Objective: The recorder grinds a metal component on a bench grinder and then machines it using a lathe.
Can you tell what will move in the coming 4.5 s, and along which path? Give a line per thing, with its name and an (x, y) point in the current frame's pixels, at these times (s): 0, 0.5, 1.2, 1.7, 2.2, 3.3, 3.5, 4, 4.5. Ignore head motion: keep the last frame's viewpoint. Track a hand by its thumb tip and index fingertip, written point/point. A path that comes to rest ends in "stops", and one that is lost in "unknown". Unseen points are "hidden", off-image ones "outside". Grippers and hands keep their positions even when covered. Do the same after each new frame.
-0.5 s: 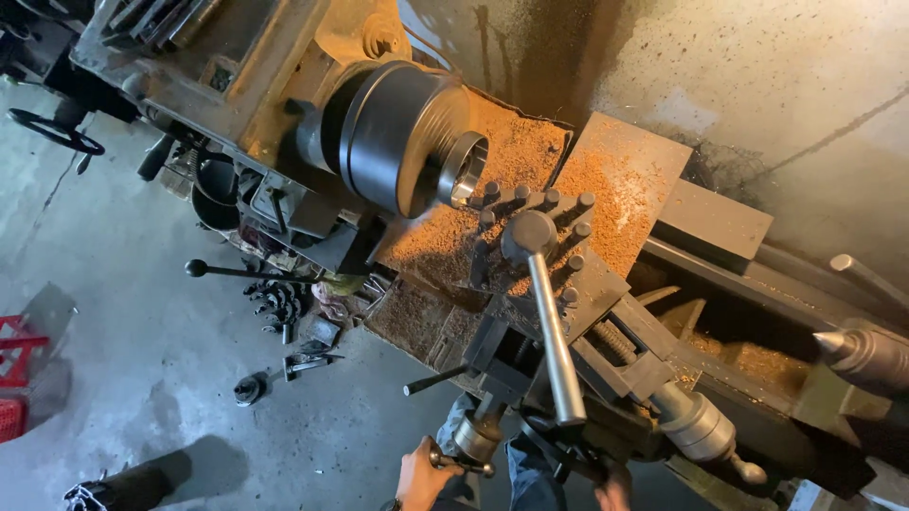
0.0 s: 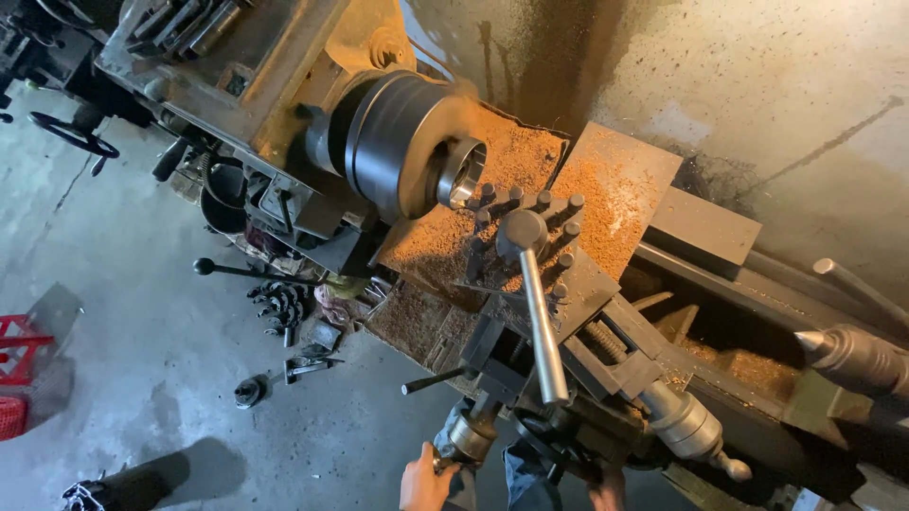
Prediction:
T-handle chuck key: hidden hidden hidden hidden hidden (402, 262) (392, 253) (246, 280) (224, 113)
cross-slide crank with silver dial: (454, 449) (491, 474) stops
black carriage handwheel: hidden (560, 454) (560, 454) (578, 463) (602, 476) stops
lathe carriage with tool post: hidden (515, 229) (515, 229) (551, 248) (596, 271) stops
small dark metal piece: hidden hidden outside hidden hidden (406, 390) (385, 370) (323, 316) (380, 320)
short black control lever: (286, 209) (286, 209) (286, 209) (286, 209) (256, 199) (264, 204) stops
left hand: (457, 467)/(434, 453) (502, 498)/(501, 471) outside (359, 350)/(355, 343) (275, 208)/(266, 193) (409, 253)/(401, 269) (391, 256)/(393, 272) (241, 276)/(238, 275) (227, 73)/(220, 94)

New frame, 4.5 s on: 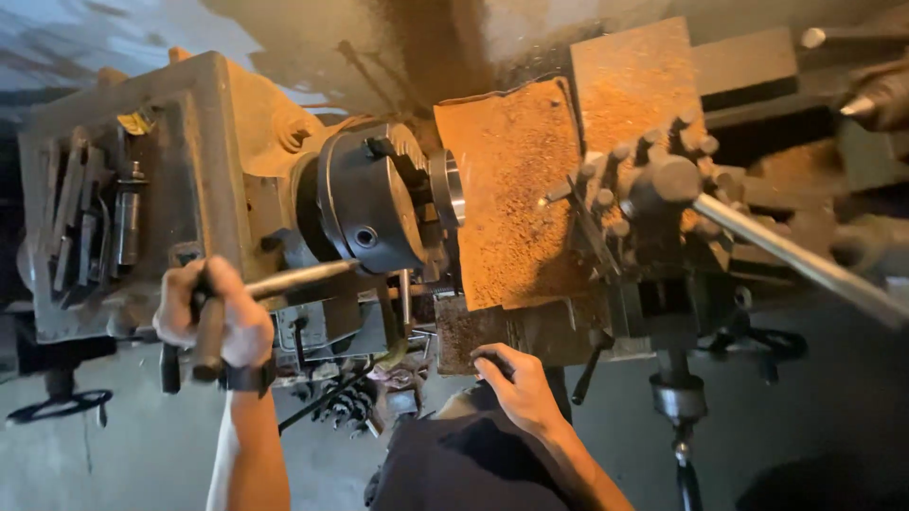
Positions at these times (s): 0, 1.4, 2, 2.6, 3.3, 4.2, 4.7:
T-handle chuck key: (234, 295) (331, 264) (321, 118) (326, 118) (336, 110) (347, 108) (347, 104)
small dark metal piece: (493, 363) (478, 199) (476, 318) (500, 4) (545, 220) (567, 130) outside
left hand: (211, 259)/(218, 282) (347, 234)/(331, 226) (342, 138)/(286, 84) (321, 160)/(263, 93) (319, 139)/(259, 87) (330, 133)/(267, 94) (326, 130)/(268, 82)
right hand: (479, 364)/(474, 357) (463, 196)/(478, 180) (474, 309)/(464, 317) outside (535, 205)/(534, 203) (550, 117)/(576, 53) outside

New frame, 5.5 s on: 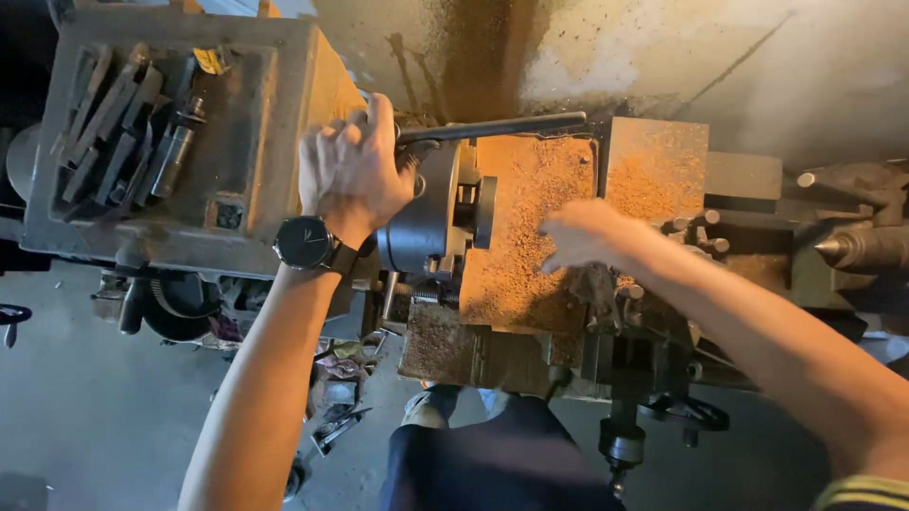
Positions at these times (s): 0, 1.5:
left hand: (412, 160)/(372, 95) (421, 162)/(376, 121)
right hand: (545, 273)/(558, 242) (613, 168)/(606, 132)

